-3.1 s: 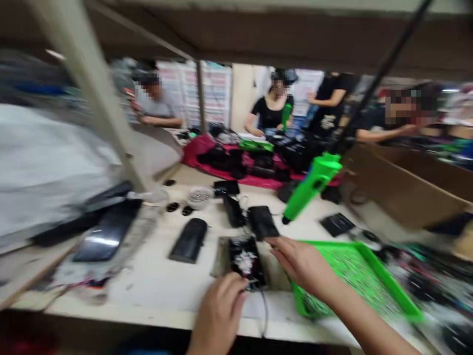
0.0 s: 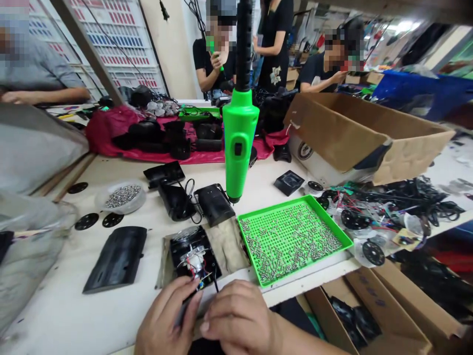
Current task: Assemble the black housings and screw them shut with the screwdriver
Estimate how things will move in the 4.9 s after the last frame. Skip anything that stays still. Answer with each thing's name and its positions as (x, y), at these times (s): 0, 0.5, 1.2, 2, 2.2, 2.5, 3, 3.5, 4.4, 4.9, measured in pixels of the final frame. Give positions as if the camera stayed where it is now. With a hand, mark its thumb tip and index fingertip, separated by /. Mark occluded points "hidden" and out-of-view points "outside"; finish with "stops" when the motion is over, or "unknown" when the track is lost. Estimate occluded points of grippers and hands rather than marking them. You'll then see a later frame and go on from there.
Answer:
right hand: (219, 335)/(198, 333) (217, 328)/(193, 335) (206, 329)/(187, 334) (210, 249)/(212, 253) (211, 249)/(212, 256) (210, 249)/(211, 256) (213, 289)/(216, 268) (222, 282)/(216, 275) (228, 279)/(221, 283) (227, 290)/(215, 270)

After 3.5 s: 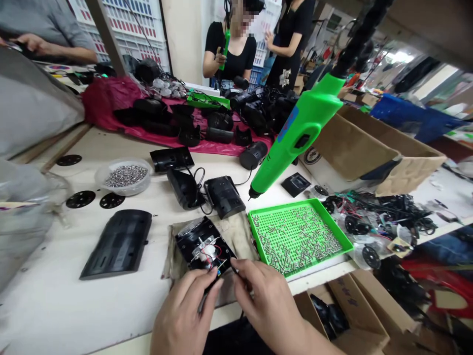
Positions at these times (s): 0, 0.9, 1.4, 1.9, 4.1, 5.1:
open black housing with motor and wires: (204, 249) (208, 246) (210, 246) (207, 247) (212, 251) (205, 268)
curved black housing cover: (224, 196) (224, 196) (224, 196) (224, 196) (224, 191) (228, 252)
left hand: (216, 286)/(216, 274) (213, 286)/(217, 274) (214, 284)/(218, 271) (218, 286)/(217, 270) (190, 271)/(183, 249) (212, 287)/(187, 245)
right hand: (240, 275)/(231, 268) (242, 273)/(237, 276) (240, 283)/(229, 262) (238, 270)/(230, 266) (224, 209)/(238, 184) (237, 286)/(240, 233)

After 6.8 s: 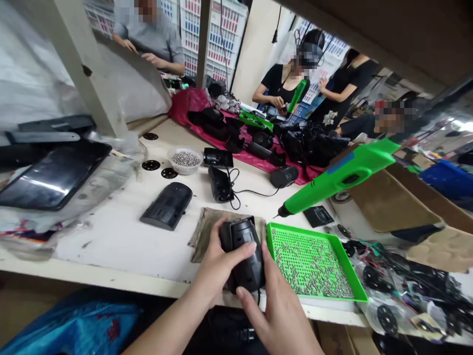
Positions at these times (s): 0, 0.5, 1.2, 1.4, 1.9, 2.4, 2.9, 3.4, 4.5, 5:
open black housing with motor and wires: (226, 243) (226, 242) (225, 241) (225, 239) (226, 239) (198, 238) (190, 244) (208, 236) (216, 245) (221, 248)
curved black housing cover: (246, 253) (245, 255) (244, 255) (242, 255) (243, 257) (217, 246) (208, 256) (222, 253) (234, 258) (238, 264)
green electric screwdriver: (340, 177) (340, 177) (340, 177) (340, 177) (340, 177) (340, 177) (340, 177) (309, 174) (370, 228) (461, 299)
left hand: (253, 240)/(229, 218) (253, 240)/(232, 219) (251, 237)/(230, 219) (252, 238)/(233, 221) (255, 236)/(236, 221) (224, 236)/(214, 223) (193, 243)/(217, 214) (229, 244)/(216, 230) (246, 248)/(227, 231) (249, 257)/(233, 233)
right hand: (247, 286)/(263, 244) (244, 285)/(264, 245) (245, 289)/(266, 245) (243, 289)/(262, 245) (239, 283)/(260, 244) (230, 307)/(254, 249) (278, 276)/(282, 244) (367, 172)/(300, 153) (353, 235)/(313, 209) unknown

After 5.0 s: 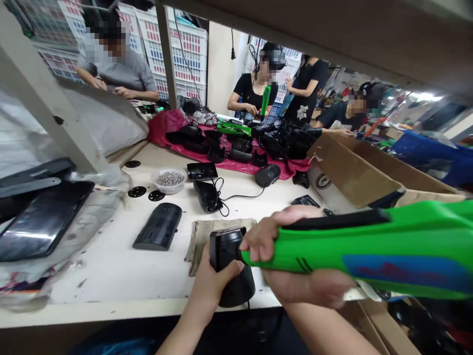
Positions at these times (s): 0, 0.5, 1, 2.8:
curved black housing cover: (234, 266) (230, 265) (226, 259) (227, 261)
green electric screwdriver: (362, 247) (364, 240) (363, 251) (386, 297)
left hand: (241, 257)/(226, 238) (237, 252)/(224, 237) (233, 247)/(221, 236) (232, 251)/(222, 239)
right hand: (370, 289)/(296, 222) (363, 264)/(296, 210) (360, 281)/(302, 234) (445, 339)/(327, 251)

